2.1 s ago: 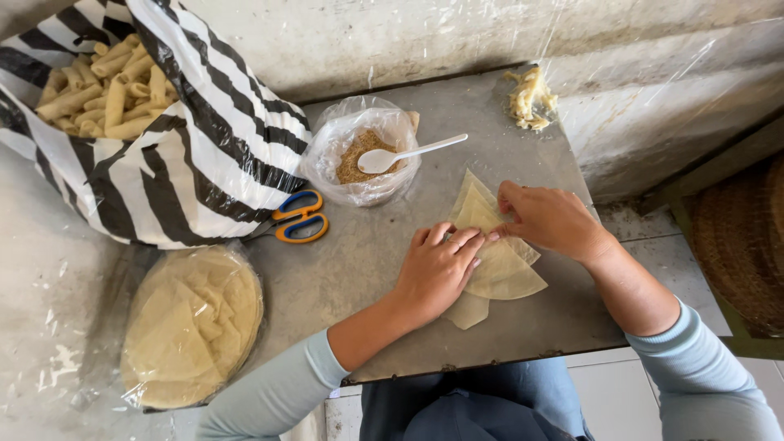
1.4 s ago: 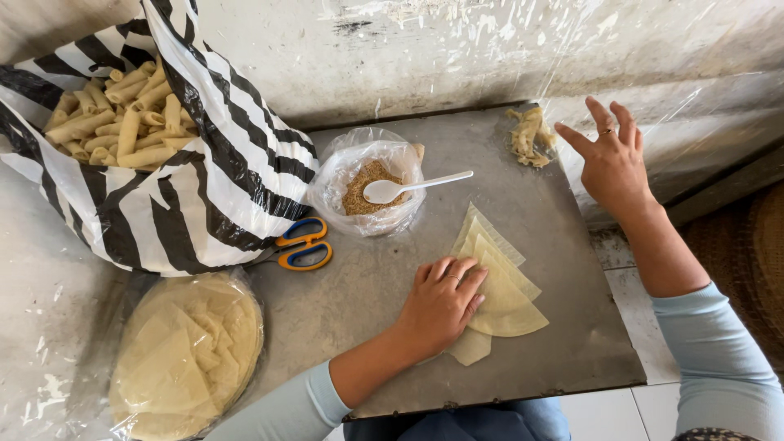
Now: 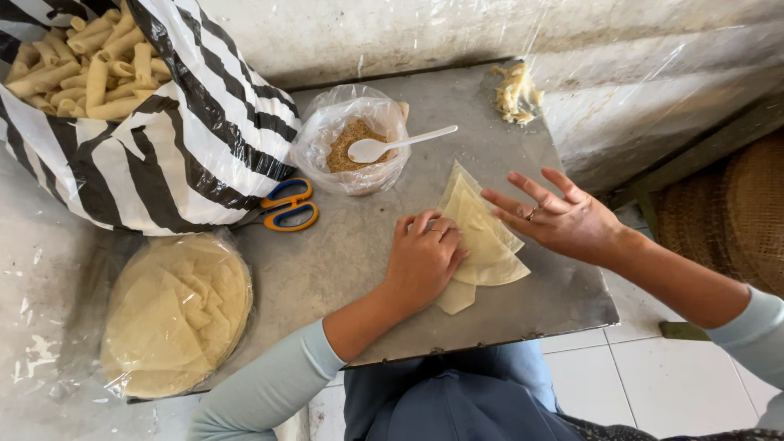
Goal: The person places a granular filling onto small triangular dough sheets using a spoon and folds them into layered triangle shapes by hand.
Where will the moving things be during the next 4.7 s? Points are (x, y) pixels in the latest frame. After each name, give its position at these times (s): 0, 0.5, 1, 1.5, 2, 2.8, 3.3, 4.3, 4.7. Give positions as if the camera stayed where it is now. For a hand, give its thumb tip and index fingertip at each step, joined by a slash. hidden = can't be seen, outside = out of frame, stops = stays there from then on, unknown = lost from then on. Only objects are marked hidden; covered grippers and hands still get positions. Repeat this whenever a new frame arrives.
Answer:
left hand: (464, 255)/(457, 240) (466, 253)/(452, 226) (468, 253)/(452, 206) (467, 255)/(448, 214) stops
right hand: (537, 211)/(495, 210) (526, 205)/(469, 225) (515, 156)/(456, 179) (588, 107)/(532, 95) (577, 115)/(527, 98) (504, 188)/(477, 186) (507, 168)/(456, 168) (515, 163)/(455, 180) (520, 204)/(468, 223)

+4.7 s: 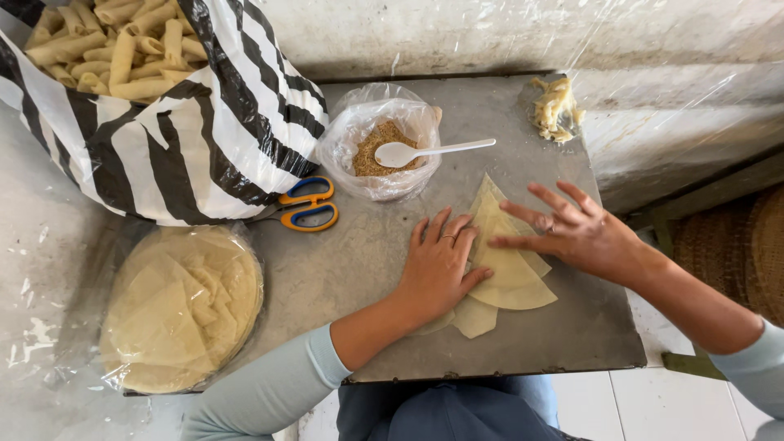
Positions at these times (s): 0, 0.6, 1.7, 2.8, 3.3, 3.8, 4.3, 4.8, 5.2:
white plastic spoon: (426, 152) (426, 152) (400, 139) (418, 118) (442, 128) (575, 240) (569, 264) (575, 261) (577, 255)
triangular dough sheet: (508, 274) (508, 274) (508, 274) (508, 274) (508, 274) (508, 274) (522, 275) (524, 276) (513, 287)
left hand: (490, 274)/(472, 233) (488, 272)/(470, 231) (486, 268)/(470, 228) (489, 263)/(474, 222) (493, 285)/(468, 270) (491, 304)/(483, 273) (493, 290)/(489, 287) (492, 292)/(490, 288) (483, 307)/(480, 302)
right hand: (547, 223)/(492, 238) (547, 181)/(483, 176) (428, 131)/(423, 116) (447, 102)/(437, 108) (487, 105)/(470, 115) (636, 228)/(617, 230) (619, 268)/(607, 265) (628, 257)/(607, 257) (638, 248)/(614, 247)

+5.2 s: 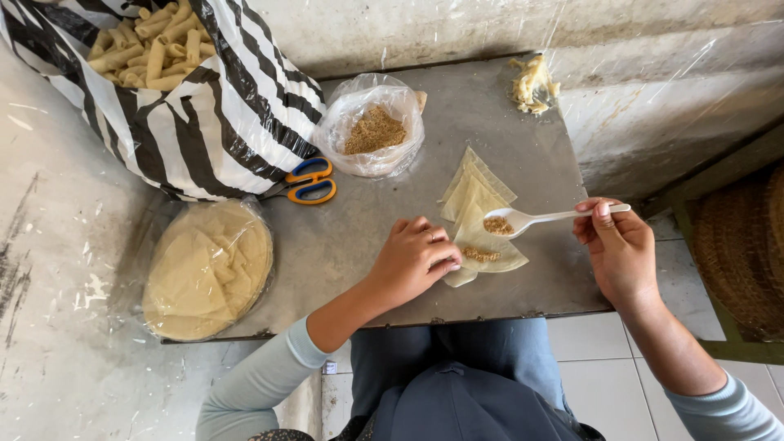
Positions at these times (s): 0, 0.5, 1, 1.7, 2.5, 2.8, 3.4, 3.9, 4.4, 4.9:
white plastic spoon: (548, 217) (535, 213) (540, 210) (552, 202) (529, 190) (518, 172) (413, 111) (415, 120) (514, 184) (500, 208)
triangular dough sheet: (485, 247) (444, 278) (446, 289) stops
triangular dough sheet: (488, 206) (488, 206) (488, 206) (494, 227) (487, 265) stops
triangular dough sheet: (468, 194) (468, 194) (468, 194) (468, 194) (468, 194) (464, 205) (373, 215) (344, 220) stops
left hand: (457, 266)/(454, 261) (419, 302)/(414, 288) (490, 311)/(479, 259) (491, 315)/(475, 259) (461, 272)/(449, 232) (459, 274)/(444, 234) (384, 256)/(352, 239) (347, 260)/(320, 242) (374, 298)/(363, 269) (402, 292)/(385, 276)
right hand: (604, 206)/(583, 207) (578, 217)/(568, 212) (588, 209)/(571, 207) (605, 201)/(585, 198) (574, 187)/(558, 185) (570, 160)/(548, 162) (445, 97)/(436, 101) (455, 98)/(440, 106) (550, 184)/(543, 182) (538, 226)/(519, 218)

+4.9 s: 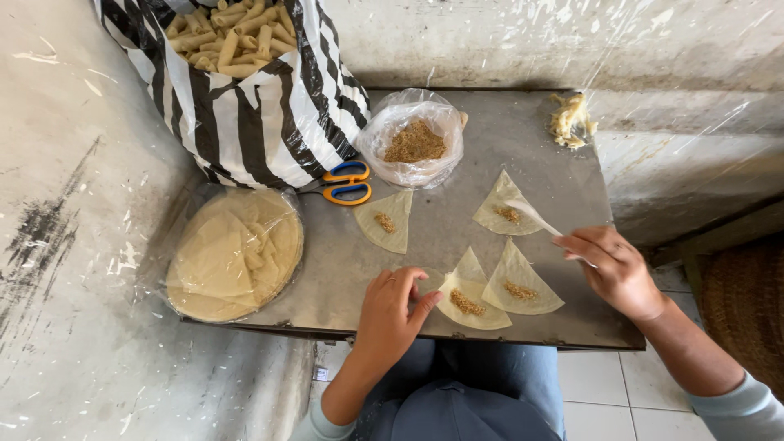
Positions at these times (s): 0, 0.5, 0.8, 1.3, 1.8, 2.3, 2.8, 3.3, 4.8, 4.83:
white plastic spoon: (545, 227) (451, 146) (416, 160) stops
triangular dough sheet: (470, 296) (470, 296) (470, 294) (452, 306) (449, 295) (448, 285) (449, 287) (447, 291) (441, 286) (441, 287)
left hand: (439, 296)/(424, 278) (450, 303)/(434, 273) (448, 303)/(441, 280) (429, 321)/(423, 301) (443, 337)/(437, 312) (439, 309)/(438, 303) (441, 306)/(436, 302) (436, 306)/(434, 303) (450, 297)/(437, 269) (452, 297)/(444, 272)
right hand: (577, 250)/(562, 239) (481, 181)/(463, 160) (484, 202)/(456, 168) (495, 335)/(508, 317) (467, 331)/(476, 309) (458, 310)/(456, 291) (462, 310)/(463, 301) (459, 312)/(458, 301) (465, 299)/(465, 271) (465, 302)/(466, 273)

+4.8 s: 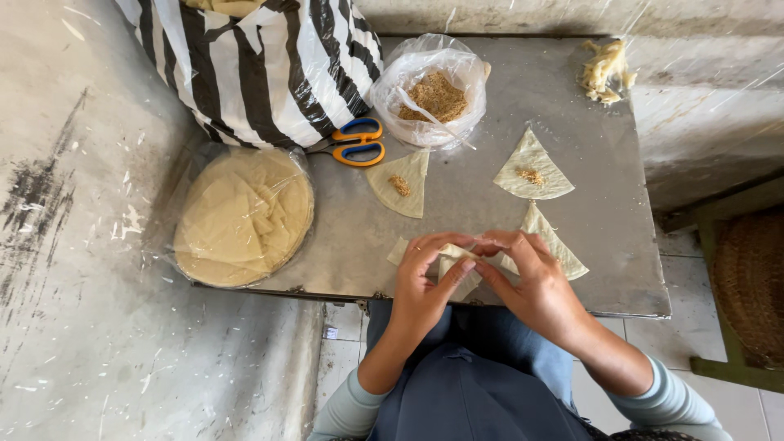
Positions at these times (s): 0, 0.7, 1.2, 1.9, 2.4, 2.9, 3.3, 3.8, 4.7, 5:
triangular dough sheet: (458, 252) outside hidden hidden hidden hidden hidden hidden hidden hidden
triangular dough sheet: (548, 243) (548, 243) (548, 243) (549, 245) (550, 238) (540, 230) (544, 233) (543, 232) (526, 226) (525, 214)
left hand: (471, 263)/(462, 237) outside outside (524, 265)/(511, 252) (530, 273)/(536, 260) (522, 244)/(527, 237) (529, 253)/(524, 247) (527, 244)/(523, 242) (496, 226)/(487, 195) (417, 231)/(410, 201)
right hand: (483, 269)/(487, 238) (587, 264)/(601, 242) (596, 258)/(613, 239) (575, 261)/(592, 249) (554, 272)/(564, 250) (540, 252)/(548, 228) (550, 269)/(558, 252) (551, 251)/(553, 242) (552, 236)/(532, 197) (567, 216)/(530, 179)

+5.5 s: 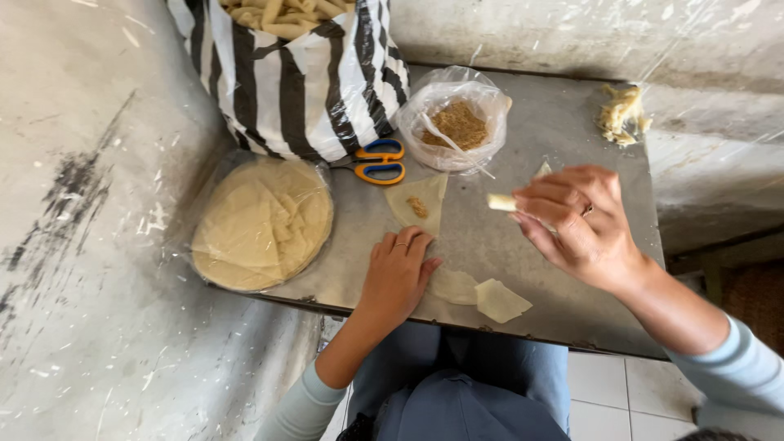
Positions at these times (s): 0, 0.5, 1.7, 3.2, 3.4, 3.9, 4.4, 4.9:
triangular dough sheet: (419, 205) (433, 226) (447, 233) (438, 227) (437, 223) (436, 229) (436, 238) (417, 224)
left hand: (436, 262)/(429, 239) (473, 284)/(463, 251) (431, 250)/(418, 240) (433, 245)/(426, 240) (435, 240)/(426, 235) (432, 246)/(427, 246) (430, 253)/(411, 244) (402, 244)/(386, 229)
right hand: (508, 216)/(521, 204) outside (471, 238)/(475, 215) (459, 239)/(452, 231) (449, 239)/(451, 229) (449, 243)/(451, 236) (452, 244)/(451, 225) (438, 232)/(406, 196)

